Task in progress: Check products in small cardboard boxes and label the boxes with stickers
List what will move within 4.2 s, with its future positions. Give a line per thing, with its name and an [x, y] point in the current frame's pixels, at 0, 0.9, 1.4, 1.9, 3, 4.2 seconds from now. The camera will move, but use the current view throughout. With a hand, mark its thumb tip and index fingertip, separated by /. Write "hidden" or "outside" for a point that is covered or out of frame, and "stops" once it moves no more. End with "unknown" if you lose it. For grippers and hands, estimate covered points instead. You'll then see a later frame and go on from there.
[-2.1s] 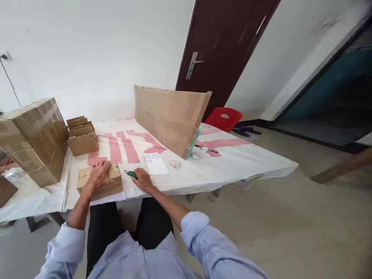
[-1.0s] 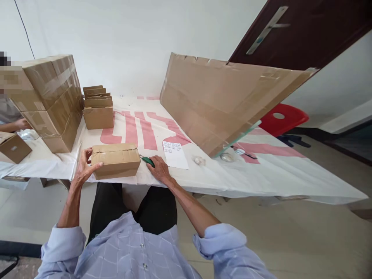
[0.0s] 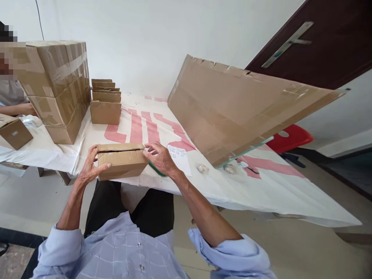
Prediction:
crumpled ball of clear tape: [202, 169] [202, 169] [202, 169] [202, 169] [202, 160] [209, 159]
strip of clear tape: hidden [142, 148] [155, 145] [211, 158] hidden hidden
left hand: [110, 164]/[106, 150] [111, 163]/[106, 151] [109, 160]/[105, 148] [108, 153]/[104, 142] [110, 154]/[104, 143] [104, 153]/[94, 145]
right hand: [143, 151]/[141, 148] [141, 147]/[140, 151] [155, 139]/[153, 142] [213, 158]/[206, 158] [200, 163]/[202, 160] [207, 161]/[207, 155]

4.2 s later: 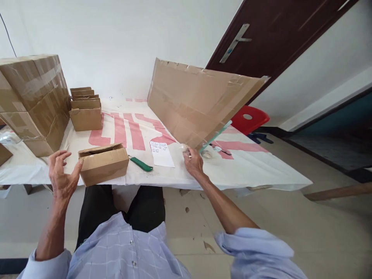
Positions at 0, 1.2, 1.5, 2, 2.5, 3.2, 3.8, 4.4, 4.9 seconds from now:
crumpled ball of clear tape: [185, 151] [127, 185] [126, 189] [133, 198] [134, 195] [137, 192] [134, 191] [123, 188] [118, 182]
left hand: [83, 160]/[73, 154] [128, 187]/[132, 181] [125, 190]/[129, 189] [131, 199]/[137, 200] [140, 201]/[138, 200] [140, 196]/[139, 192] [134, 196]/[132, 178] [118, 184]/[125, 175] [117, 181]/[117, 172]
right hand: [184, 153]/[184, 148] [136, 184]/[136, 188] [135, 188]/[137, 193] [144, 194]/[136, 196] [141, 194]/[131, 186] [142, 188]/[134, 184] [142, 189]/[137, 184] [135, 188]/[124, 190] [131, 188]/[129, 180]

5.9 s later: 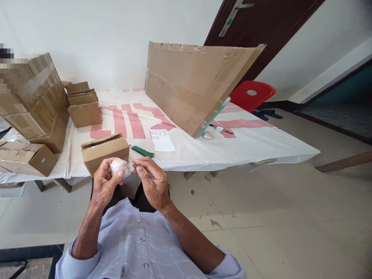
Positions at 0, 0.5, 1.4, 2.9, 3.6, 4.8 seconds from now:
crumpled ball of clear tape: [120, 167] [123, 167] [123, 162] [124, 173] [129, 174] [135, 173]
left hand: [124, 170]/[120, 163] [126, 169]/[125, 165] [128, 164]/[123, 159] [121, 168]/[120, 173] [124, 168]/[125, 174] [129, 162]/[136, 163]
right hand: [138, 165]/[130, 164] [131, 172]/[129, 170] [133, 163]/[130, 169] [130, 174]/[126, 167] stops

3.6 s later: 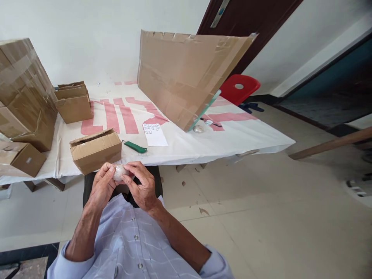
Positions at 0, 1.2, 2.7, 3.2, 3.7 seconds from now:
crumpled ball of clear tape: [120, 172] [127, 170] [176, 133] stops
left hand: [115, 167]/[116, 173] [121, 159]/[129, 160] [85, 169]/[66, 156] [89, 168]/[80, 148] [88, 165]/[81, 149]
right hand: [123, 174]/[119, 168] [124, 174]/[121, 164] [137, 141]/[136, 135] [114, 161]/[110, 144] [111, 160]/[110, 139]

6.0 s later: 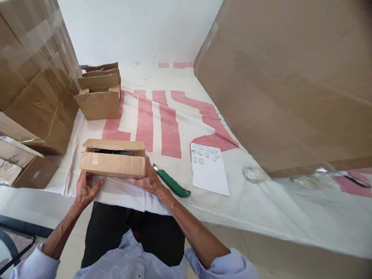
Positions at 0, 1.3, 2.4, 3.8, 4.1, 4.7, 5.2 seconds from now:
small cardboard box: [114, 161] [117, 192] [101, 214] [93, 224] [95, 223] [96, 228] [107, 214]
left hand: [102, 179]/[93, 173] [93, 197]/[96, 173] [98, 213]/[94, 173] [77, 193]/[81, 165] [77, 193]/[80, 165] [70, 195]/[75, 177] [92, 212]/[83, 173]

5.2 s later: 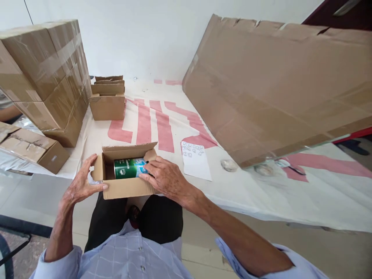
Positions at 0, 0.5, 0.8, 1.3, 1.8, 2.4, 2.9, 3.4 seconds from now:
small cardboard box: [128, 170] [126, 175] [128, 176] [131, 179] [140, 173] [149, 181] stops
green can: [130, 168] [130, 168] [130, 170] [130, 171] [129, 161] [137, 160] [135, 127] [134, 110]
left hand: [107, 184]/[97, 156] [113, 182]/[106, 158] [113, 183]/[103, 157] [116, 187]/[106, 154] [116, 179]/[106, 146] [123, 171]/[116, 137] [116, 133]/[106, 111] [114, 106]/[117, 104]
right hand: [141, 173]/[145, 172] [138, 172]/[144, 172] [146, 168]/[144, 164] [139, 177]/[126, 162] [140, 166]/[128, 144] [145, 163]/[135, 141] [163, 124]/[150, 103] [154, 93]/[144, 101]

